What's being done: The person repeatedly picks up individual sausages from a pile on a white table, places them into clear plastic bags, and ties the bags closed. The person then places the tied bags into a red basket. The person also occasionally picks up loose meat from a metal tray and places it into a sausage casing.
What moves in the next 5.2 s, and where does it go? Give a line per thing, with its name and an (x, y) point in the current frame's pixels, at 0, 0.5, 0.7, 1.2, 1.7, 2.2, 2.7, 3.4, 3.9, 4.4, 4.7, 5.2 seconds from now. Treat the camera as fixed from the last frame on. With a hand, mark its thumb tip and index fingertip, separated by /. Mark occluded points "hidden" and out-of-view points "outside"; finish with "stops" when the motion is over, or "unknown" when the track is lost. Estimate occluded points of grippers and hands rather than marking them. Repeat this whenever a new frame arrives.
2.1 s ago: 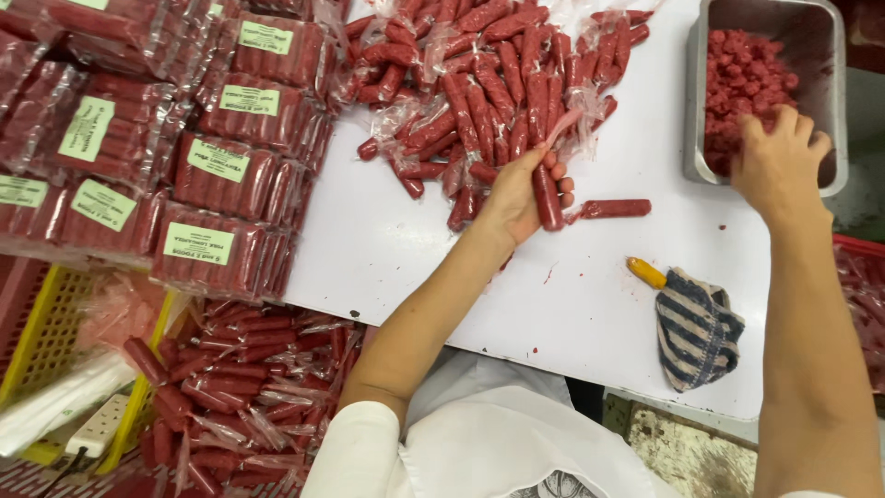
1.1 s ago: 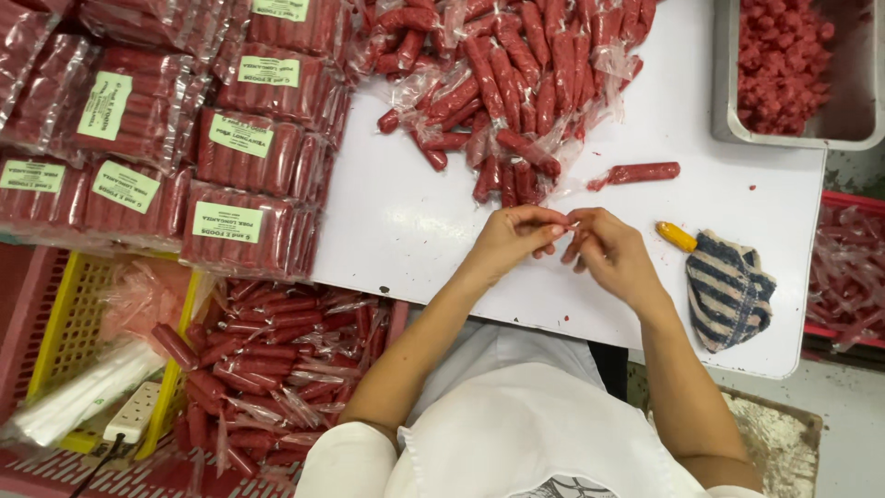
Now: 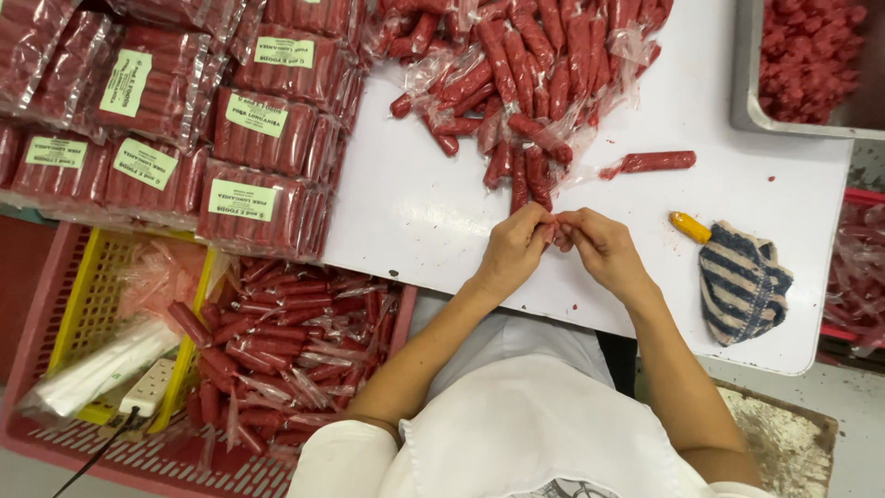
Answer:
red sausage in clear wrap: (556, 235) (590, 252) (574, 252) (362, 300) hidden hidden hidden hidden hidden hidden hidden hidden
red sausage in clear wrap: (658, 162) (658, 162) (658, 162) (650, 169) (628, 256) (550, 227) (665, 212) (601, 196) (603, 169) (596, 221) (588, 244) (569, 231)
left hand: (549, 225)/(550, 226) (601, 236)/(593, 239) (585, 242)/(588, 246) (393, 283)/(377, 268) (647, 246)/(644, 263) (573, 204)/(587, 206) (739, 169)/(718, 177) (619, 193)/(617, 210) (598, 218)/(599, 205) (604, 228)/(599, 222) (599, 232)/(594, 226) (562, 218)/(560, 223)
right hand: (566, 227)/(554, 222) (607, 226)/(599, 232) (623, 199)/(619, 204) (591, 189)/(592, 187) (720, 172)/(703, 175) (581, 216)/(566, 175) (721, 178)/(739, 176) (743, 137)/(720, 110) (606, 229)/(604, 229) (614, 219)/(605, 229) (605, 224)/(605, 205) (573, 226)/(564, 217)

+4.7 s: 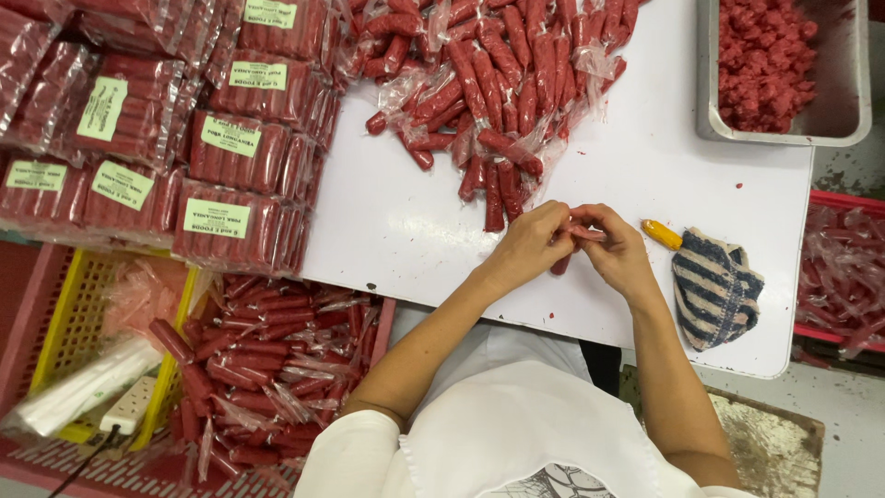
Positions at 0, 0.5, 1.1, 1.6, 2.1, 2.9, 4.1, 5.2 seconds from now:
red sausage in clear wrap: (564, 252) (539, 241) (574, 247) (315, 316) hidden hidden hidden hidden
red sausage in clear wrap: (510, 152) (510, 152) (510, 152) (510, 145) (615, 226) (559, 199) (564, 201) (579, 247)
left hand: (570, 240)/(564, 235) (532, 227)/(531, 232) (579, 239)/(582, 239) (336, 304)/(329, 299) (622, 211)/(628, 227) (560, 194)/(572, 204) (578, 201)/(584, 200) (591, 229)/(591, 226)
right hand: (576, 232)/(575, 214) (545, 235)/(537, 226) (602, 214)/(593, 223) (523, 146)/(523, 145) (693, 160)/(692, 163) (573, 196)/(583, 191) (593, 212)/(580, 171) (604, 231)/(602, 215)

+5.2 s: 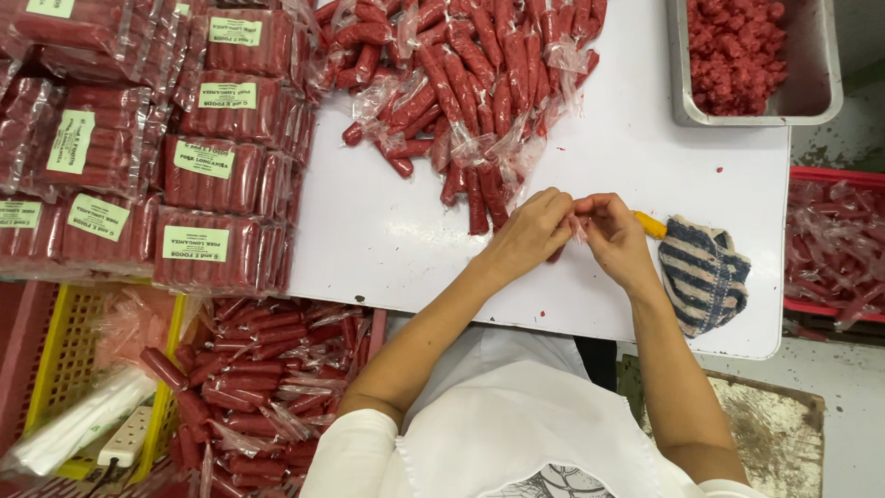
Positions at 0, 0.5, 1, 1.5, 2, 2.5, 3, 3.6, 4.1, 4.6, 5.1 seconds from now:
red sausage in clear wrap: (560, 241) (565, 230) (553, 220) (388, 280) hidden hidden hidden hidden hidden hidden hidden
red sausage in clear wrap: hidden hidden hidden (570, 45) (578, 221) (559, 260) (620, 215) (584, 237) (589, 219) (594, 220) (585, 258)
left hand: (569, 222)/(568, 220) (557, 218)/(555, 225) (557, 212)/(562, 213) (408, 275)/(414, 282) (608, 166)/(617, 159) (584, 229)/(600, 241) (628, 210)/(626, 222) (623, 200)/(607, 216) (620, 215)/(617, 216) (570, 259)/(565, 251) (589, 254)/(590, 250)
right hand: (583, 224)/(580, 208) (571, 221)/(564, 214) (578, 194)/(575, 197) (559, 50)/(552, 34) (642, 138)/(635, 137) (671, 198)/(649, 161) (628, 217)/(634, 220) (697, 139)/(704, 137) (667, 186)/(655, 157) (600, 271)/(609, 275) (605, 252)/(592, 246)

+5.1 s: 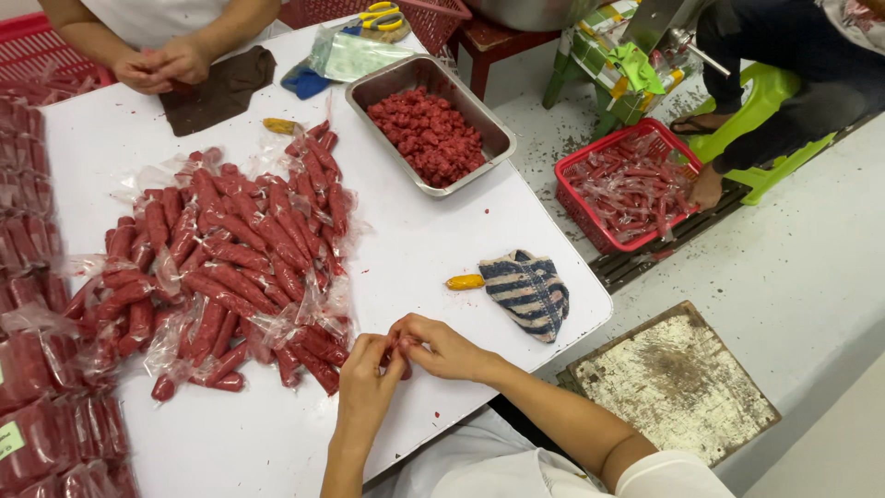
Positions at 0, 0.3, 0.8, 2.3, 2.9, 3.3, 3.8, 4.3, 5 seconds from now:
red sausage in clear wrap: (397, 357) (409, 359) (394, 377) outside hidden hidden hidden hidden hidden
red sausage in clear wrap: hidden hidden hidden (329, 212) (397, 346) (386, 395) (387, 362) (352, 331) (352, 333)
left hand: (399, 350)/(399, 346) (399, 346)/(396, 348) (379, 355)/(377, 358) (289, 494)/(293, 484) (393, 314)/(402, 307) (375, 344)/(388, 359) (356, 322)/(392, 322) (342, 321)/(353, 321) (342, 301)/(349, 311)
right hand: (405, 342)/(395, 344) (409, 340)/(402, 338) (396, 355)/(380, 349) (345, 230)/(352, 229) (396, 285)/(381, 277) (358, 322)/(363, 311) (386, 278)/(354, 277) (352, 329)/(366, 315) (426, 167)/(421, 159)

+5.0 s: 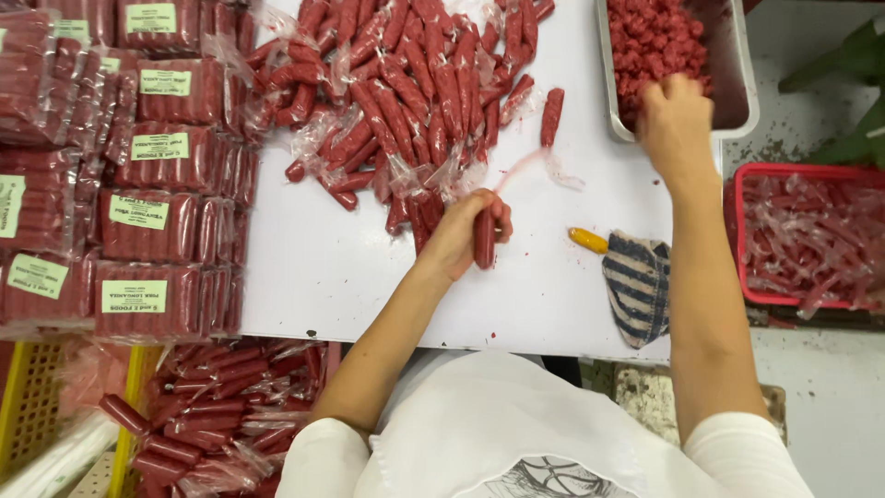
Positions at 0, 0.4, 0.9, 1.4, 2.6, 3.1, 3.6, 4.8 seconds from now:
red sausage in clear wrap: (484, 235) (470, 216) (498, 228) (528, 256) (495, 264) (483, 276) (533, 272) hidden
small yellow-handled tool: (588, 241) (580, 242) (537, 251) (592, 238) stops
left hand: (491, 200)/(494, 214) (446, 177)/(453, 179) (474, 184)/(483, 187) (544, 254)/(542, 255) (497, 264)/(493, 261) (479, 267)/(477, 270) (550, 266)/(540, 268) (571, 138)/(567, 136)
right hand: (651, 107)/(652, 94) (580, 253)/(571, 233) (538, 261)/(526, 237) (551, 269)/(542, 243) (511, 265)/(511, 246) (485, 266)/(478, 258) (549, 256)/(552, 256) (693, 150)/(688, 132)

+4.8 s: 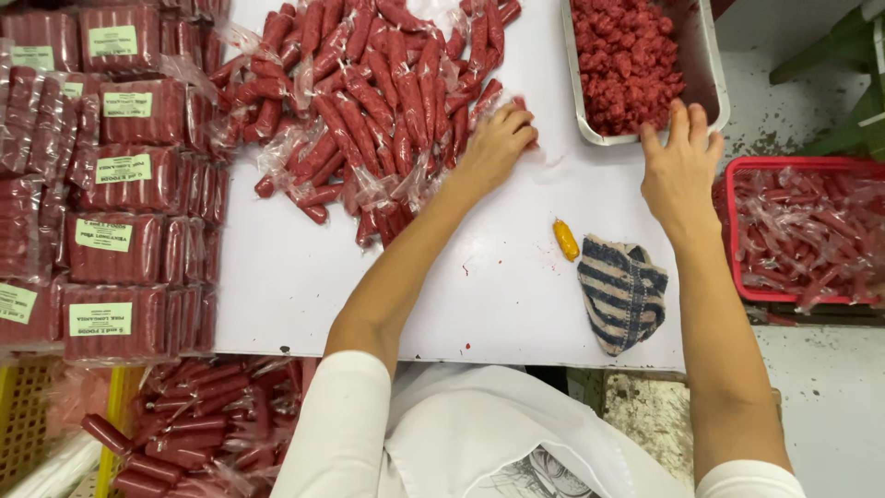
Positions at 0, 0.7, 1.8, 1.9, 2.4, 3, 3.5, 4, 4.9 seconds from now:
red sausage in clear wrap: (526, 125) (437, 283) (486, 252) (476, 248) (448, 248) (478, 306) (458, 295) (488, 286) (449, 281)
left hand: (535, 139)/(531, 138) (434, 274)/(434, 298) (499, 217)/(490, 233) (472, 216)/(469, 233) (455, 243)/(465, 246) (482, 313)/(488, 316) (455, 271)/(455, 263) (488, 273)/(486, 272) (445, 280)/(434, 283)
right hand: (656, 147)/(649, 130) (455, 246)/(435, 246) (569, 179)/(584, 180) (550, 154)/(563, 153) (463, 264)/(422, 230) (531, 303)/(522, 301) (474, 272)/(467, 276) (493, 270)/(492, 255) (460, 260)/(453, 265)

